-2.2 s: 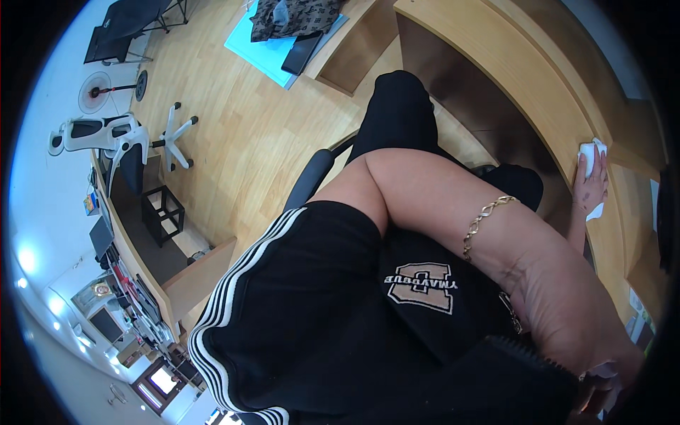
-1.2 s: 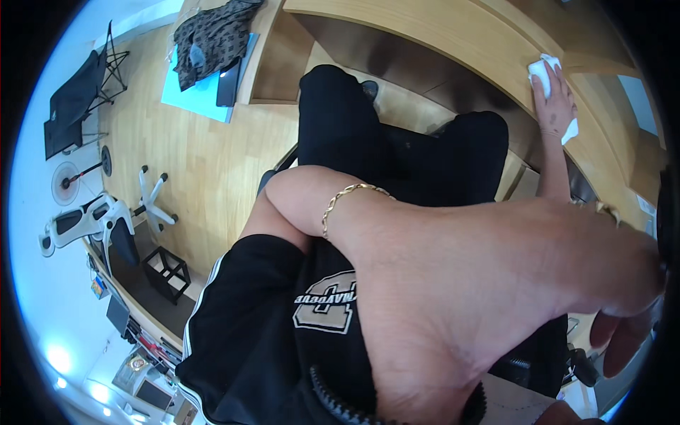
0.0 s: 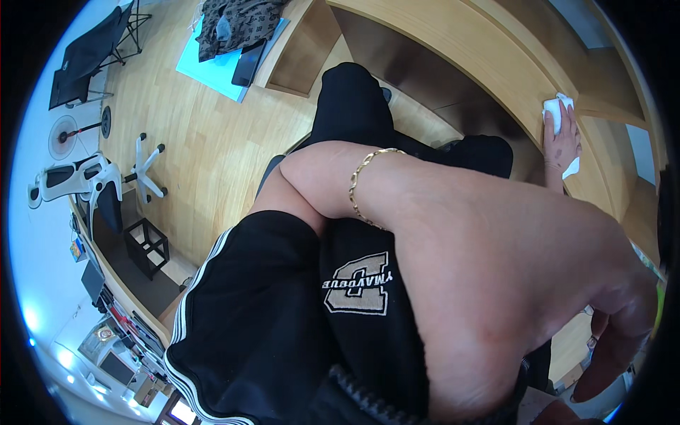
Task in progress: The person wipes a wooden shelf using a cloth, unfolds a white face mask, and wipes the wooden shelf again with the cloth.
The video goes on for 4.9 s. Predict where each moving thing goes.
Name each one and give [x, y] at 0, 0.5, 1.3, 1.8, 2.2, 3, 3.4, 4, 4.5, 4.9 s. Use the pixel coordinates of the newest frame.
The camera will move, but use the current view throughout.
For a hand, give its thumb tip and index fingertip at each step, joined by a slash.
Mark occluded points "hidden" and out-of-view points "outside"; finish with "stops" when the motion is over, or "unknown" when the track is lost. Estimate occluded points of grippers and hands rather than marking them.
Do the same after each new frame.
white cloth: [562, 131] [560, 129] [560, 134] [485, 57] [492, 58] [576, 176] [482, 53] [553, 127] [587, 199] [541, 115]
left hand: [513, 417]/[552, 375] [406, 328]/[478, 294] [450, 125]/[446, 117] outside outside outside stops
right hand: [548, 113]/[562, 101] [545, 112]/[561, 101] [541, 126]/[557, 108] [457, 52]/[474, 30] [471, 59]/[483, 37] [571, 156]/[587, 160] [451, 46]/[468, 28] [539, 121]/[552, 107] [585, 180]/[598, 185] [524, 101]/[545, 92]

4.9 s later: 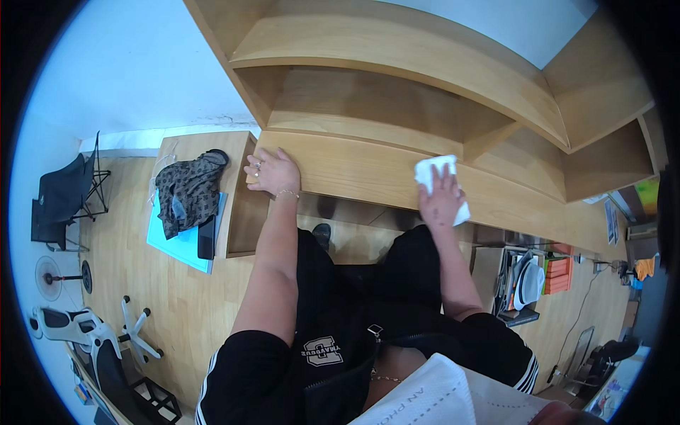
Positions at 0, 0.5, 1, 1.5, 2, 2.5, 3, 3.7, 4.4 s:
white cloth: [441, 188] [331, 154] [454, 184] [533, 208] [447, 185] [332, 164] [427, 180] [526, 210] [446, 187]
right hand: [422, 187]/[435, 166] [314, 171]/[307, 149] [437, 190]/[444, 168] [521, 197]/[535, 195] [424, 184]/[445, 164] [312, 178]/[314, 150] [411, 187]/[417, 164] [520, 201]/[532, 194] [428, 185]/[445, 168]

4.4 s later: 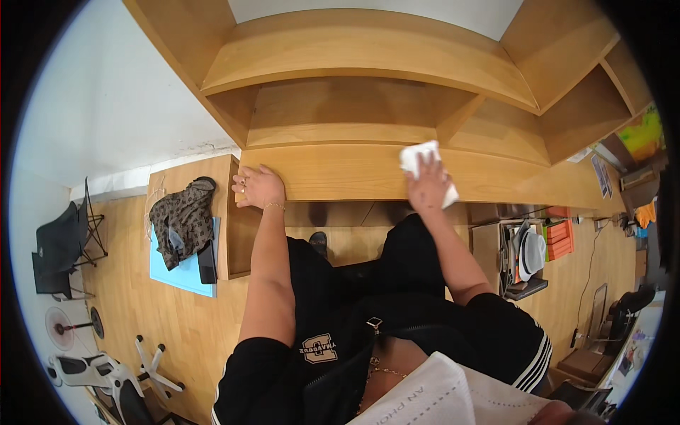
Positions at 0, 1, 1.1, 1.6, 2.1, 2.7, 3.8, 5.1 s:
white cloth: [427, 172] [457, 172] [474, 172] [453, 175] [346, 169] [363, 171] [394, 173] [482, 174]
right hand: [410, 174]/[423, 154] [442, 180]/[446, 160] [462, 180]/[466, 159] [436, 182]/[448, 156] [326, 186]/[331, 155] [351, 186]/[348, 161] [375, 180]/[386, 156] [464, 166]/[480, 157]

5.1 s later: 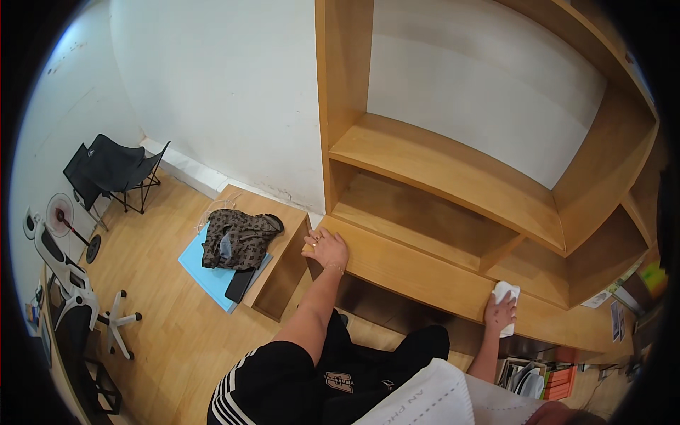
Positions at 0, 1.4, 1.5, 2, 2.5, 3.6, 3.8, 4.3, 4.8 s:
white cloth: [505, 307] [467, 295] [492, 302] [525, 313] [474, 297] [481, 298] [516, 311] [497, 308] [440, 284]
right hand: [491, 297]/[507, 293] [453, 300]/[463, 283] [479, 304]/[491, 290] [520, 303]/[533, 299] [462, 289]/[479, 281] [466, 298]/[479, 284] [506, 306]/[520, 299] [488, 301]/[506, 296] [424, 283]/[442, 269]

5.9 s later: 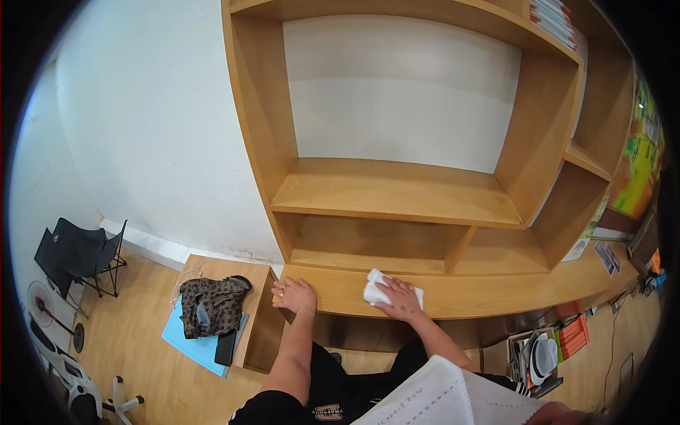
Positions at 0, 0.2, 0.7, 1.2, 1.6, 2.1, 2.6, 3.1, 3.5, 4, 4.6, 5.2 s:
white cloth: [391, 292] [425, 292] [478, 295] [469, 298] [434, 296] [378, 293] [349, 287] [365, 290] [422, 293] [489, 290] [458, 297] [366, 294]
right hand: [377, 305]/[378, 283] [409, 304]/[413, 283] [462, 295]/[474, 281] [455, 295]/[473, 283] [416, 298]/[432, 281] [362, 301]/[371, 281] [331, 300]/[335, 277] [351, 305]/[351, 283] [407, 307]/[412, 285] [475, 295]/[484, 278] [442, 299]/[455, 281] [350, 303]/[354, 281]

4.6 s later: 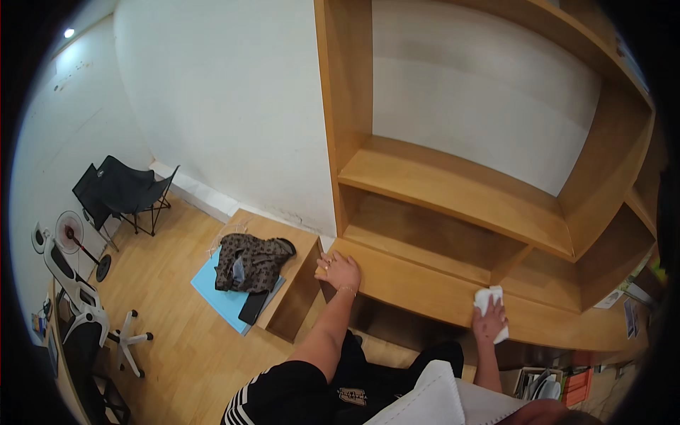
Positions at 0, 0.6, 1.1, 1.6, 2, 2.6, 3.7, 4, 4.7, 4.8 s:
white cloth: [491, 312] [406, 286] [389, 275] [479, 307] [523, 317] [461, 303] [506, 317] [531, 318] [449, 296] [430, 291]
right hand: [476, 310]/[493, 295] [388, 292]/[398, 271] [374, 285]/[380, 263] [466, 316]/[474, 296] [512, 314]/[524, 300] [446, 304]/[460, 287] [493, 317]/[504, 301] [519, 311]/[533, 302] [433, 296]/[447, 278] [415, 293]/[428, 273]

